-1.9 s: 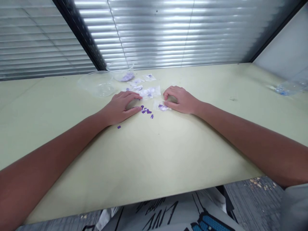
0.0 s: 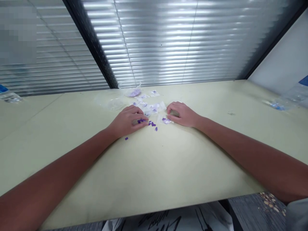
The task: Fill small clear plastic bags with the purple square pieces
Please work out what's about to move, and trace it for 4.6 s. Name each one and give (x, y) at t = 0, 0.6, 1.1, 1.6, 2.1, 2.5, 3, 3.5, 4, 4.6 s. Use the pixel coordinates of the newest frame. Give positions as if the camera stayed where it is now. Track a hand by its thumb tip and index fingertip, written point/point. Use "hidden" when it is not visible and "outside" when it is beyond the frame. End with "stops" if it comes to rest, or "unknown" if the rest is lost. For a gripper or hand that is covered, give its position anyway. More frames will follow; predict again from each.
purple square pieces: (148, 123) (150, 124) (151, 124) (150, 124) (150, 124) (150, 124) (145, 124) (145, 124) (145, 121) (144, 127)
left hand: (148, 123)/(148, 121) (150, 125)/(152, 125) (145, 117)/(144, 115) (148, 123)/(148, 122) (150, 122)/(150, 124) (157, 128)/(154, 125) (121, 101)/(124, 106) (121, 97)/(126, 110) (154, 118)/(153, 125) (127, 102)/(131, 113)
right hand: (169, 116)/(170, 115) (161, 124)/(161, 117) (161, 129)/(161, 121) (162, 131)/(158, 119) (162, 131)/(161, 122) (162, 132)/(156, 119) (161, 133)/(160, 121) (161, 131)/(161, 121) (161, 130)/(159, 120) (162, 129)/(161, 118)

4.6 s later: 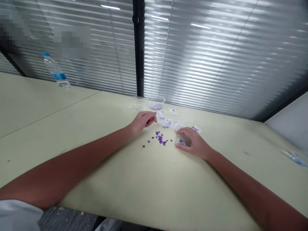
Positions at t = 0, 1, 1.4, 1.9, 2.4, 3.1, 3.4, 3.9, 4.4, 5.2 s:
small clear bag with purple and white contents: (181, 141) (184, 137) (184, 138) (184, 138) (183, 137) (183, 139) (185, 139) (183, 139) (198, 131) (212, 132)
left hand: (157, 114)/(156, 123) (170, 128)/(165, 132) (171, 128)/(166, 132) (171, 132)/(172, 135) (164, 129)/(160, 127) (165, 132)/(162, 134) (174, 134)/(168, 137) (173, 134)/(174, 134) (158, 123)/(159, 122) (164, 132)/(162, 134)
right hand: (177, 145)/(177, 135) (176, 142)/(177, 130) (174, 144)/(175, 131) (174, 143)/(175, 130) (174, 142)/(175, 129) (174, 142)/(175, 130) (175, 142)/(176, 129) (174, 142)/(174, 129) (198, 120)/(186, 122) (179, 139)/(174, 133)

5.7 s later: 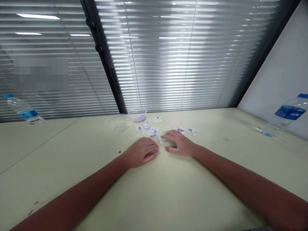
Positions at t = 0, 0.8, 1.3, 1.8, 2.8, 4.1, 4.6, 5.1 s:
small clear plastic bag: (163, 140) (167, 143) stops
left hand: (158, 154)/(160, 155) (154, 146)/(151, 151) (154, 146)/(152, 149) (154, 147)/(154, 146) stops
right hand: (166, 148)/(161, 139) (165, 150)/(164, 141) stops

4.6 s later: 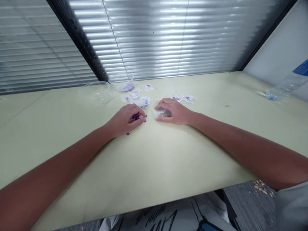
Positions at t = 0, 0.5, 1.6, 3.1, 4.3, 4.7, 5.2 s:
left hand: (144, 119)/(144, 118) (144, 119)/(144, 118) (145, 119)/(145, 118) (144, 119)/(144, 118) (144, 119)/(143, 119) (137, 116)/(139, 117) (129, 108)/(126, 109)

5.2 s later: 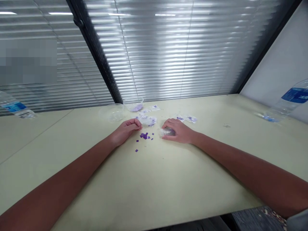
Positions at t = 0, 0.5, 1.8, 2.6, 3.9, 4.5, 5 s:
left hand: (141, 126)/(138, 127) (141, 126)/(137, 126) (148, 138)/(149, 138) (147, 130)/(146, 131) (147, 131)/(145, 131) (149, 137)/(149, 138) (148, 137)/(149, 138)

